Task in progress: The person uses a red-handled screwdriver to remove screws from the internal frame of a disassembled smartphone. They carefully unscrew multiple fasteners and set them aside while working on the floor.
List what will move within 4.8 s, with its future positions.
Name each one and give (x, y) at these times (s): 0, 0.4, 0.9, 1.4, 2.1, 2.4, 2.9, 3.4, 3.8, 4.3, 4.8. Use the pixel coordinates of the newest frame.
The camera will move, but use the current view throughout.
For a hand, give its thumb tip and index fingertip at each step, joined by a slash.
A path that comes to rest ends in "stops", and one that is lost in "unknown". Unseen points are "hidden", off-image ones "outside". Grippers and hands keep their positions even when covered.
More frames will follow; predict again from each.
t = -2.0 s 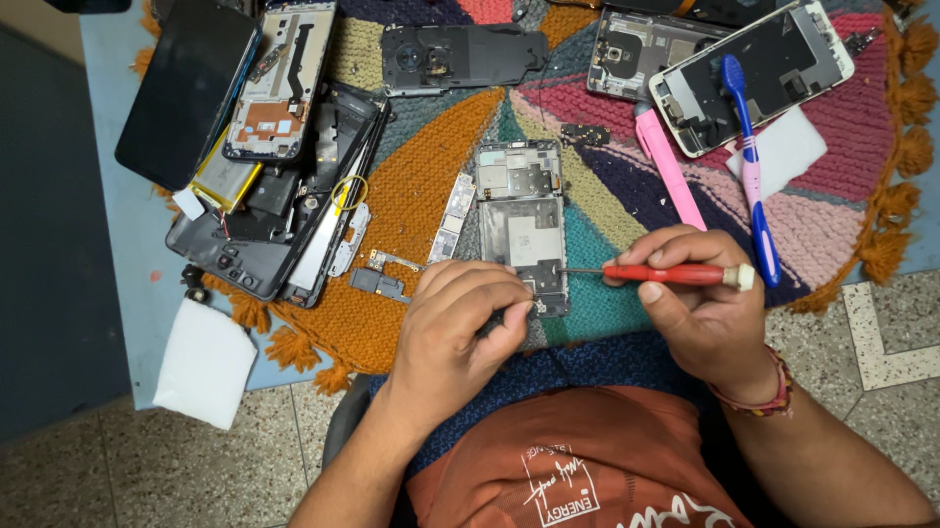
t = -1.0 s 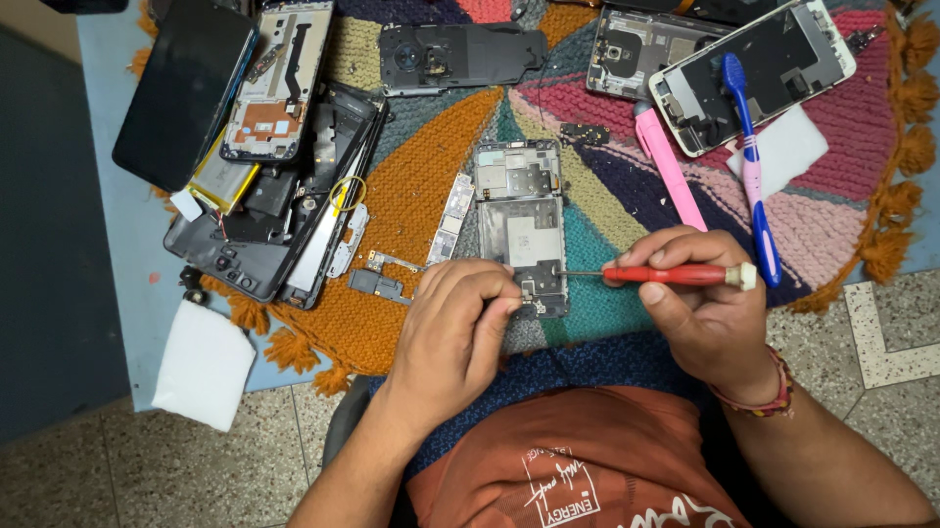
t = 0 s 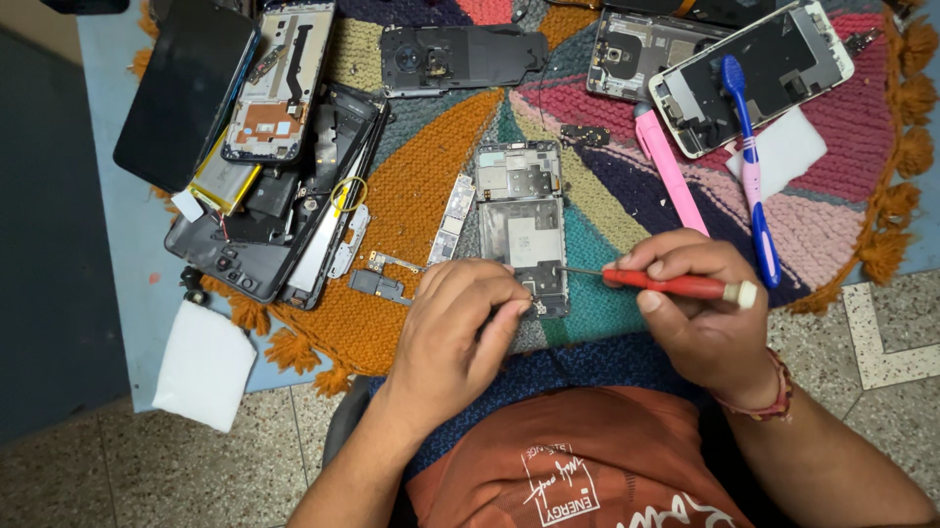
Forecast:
red-handled screwdriver: (668, 283) (657, 297) (635, 305) (682, 265) (679, 264) (678, 263) (640, 277) (602, 287) (613, 276) (628, 271) (622, 278)
left hand: (525, 307)/(516, 295) (526, 312)/(519, 297) (544, 306)/(542, 289) (559, 287)/(560, 270) (568, 294)/(570, 282) (564, 292)/(563, 279) (492, 286)/(486, 272) (490, 285)/(484, 272) (503, 299)/(500, 283) (516, 314)/(517, 294) (512, 316)/(518, 295)
right hand: (643, 293)/(663, 269) (636, 303)/(658, 292) (620, 319)/(646, 301) (664, 272)/(689, 252) (659, 272)/(681, 252) (658, 270)/(680, 250) (624, 288)/(637, 267) (585, 298)/(595, 276) (601, 289)/(611, 267) (616, 287)/(629, 260) (612, 290)/(624, 266)

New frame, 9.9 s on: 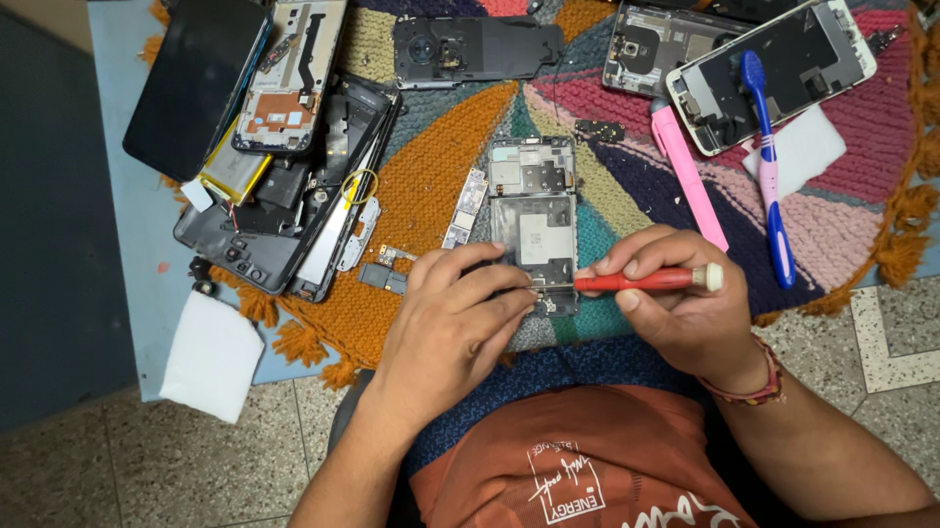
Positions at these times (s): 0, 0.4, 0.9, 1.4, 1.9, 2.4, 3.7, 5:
red-handled screwdriver: (634, 282) (635, 282) (673, 274) (711, 260) (711, 258) stops
left hand: (520, 323)/(530, 300) (520, 324)/(529, 301) (528, 304)/(526, 286) (566, 294)/(569, 274) (568, 283)/(566, 268) (573, 288)/(571, 277) (589, 294)/(584, 283) (587, 296)/(580, 286)
right hand: (624, 294)/(635, 272) (623, 294)/(634, 273) (657, 285)/(671, 264) (698, 270)/(714, 254) (697, 266)/(712, 251) (698, 266)/(713, 246) (697, 261)/(713, 245) (697, 260)/(713, 239)

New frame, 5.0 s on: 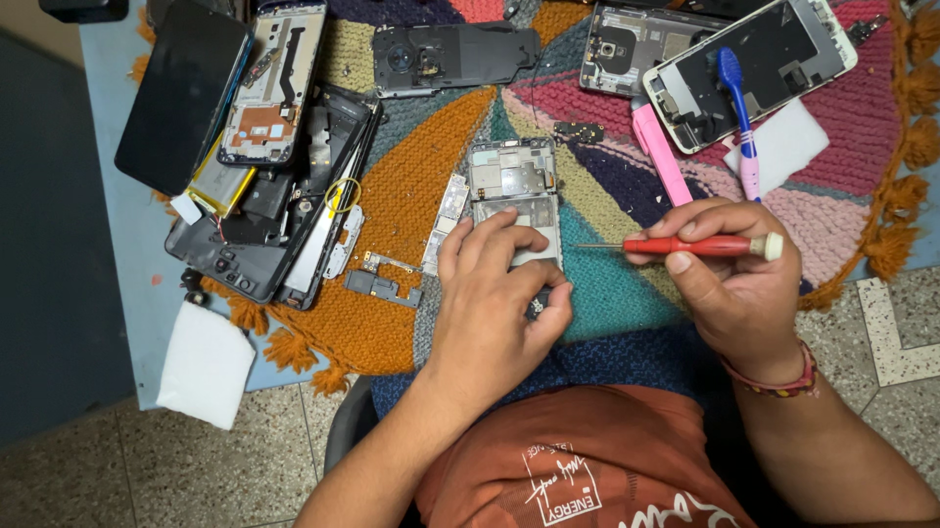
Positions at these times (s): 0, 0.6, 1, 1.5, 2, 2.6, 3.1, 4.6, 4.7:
left hand: (564, 295)/(556, 285) (565, 294)/(553, 290) (563, 289)/(552, 281) (561, 290)/(551, 272) (565, 296)/(554, 285) (577, 319)/(557, 285) (573, 317)/(556, 285) (567, 315)/(554, 280) (565, 311)/(552, 280)

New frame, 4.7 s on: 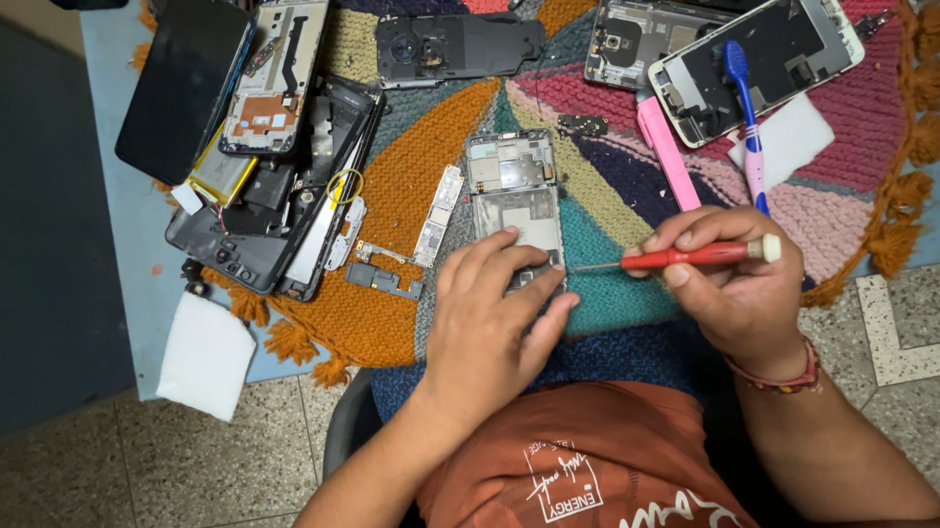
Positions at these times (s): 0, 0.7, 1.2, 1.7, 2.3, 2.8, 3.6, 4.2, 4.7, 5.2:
red-handled screwdriver: (684, 258) (682, 258) (665, 259) (669, 258) (665, 261) (669, 261) (679, 255) (687, 242) stops
left hand: (570, 306)/(558, 275) (551, 299)/(545, 269) (544, 300)/(536, 259) (549, 295)/(539, 258) (527, 271)/(531, 249) (540, 274)/(542, 261) (546, 301)/(538, 278) (582, 353)/(572, 342) (546, 361)/(542, 340) (503, 315)/(493, 309)
right hand: (671, 267)/(688, 246) (668, 268)/(685, 248) (651, 272)/(666, 246) (656, 270)/(669, 245) (653, 272)/(668, 248) (656, 271)/(671, 248) (666, 264)/(685, 246) (675, 249)/(691, 233) stops

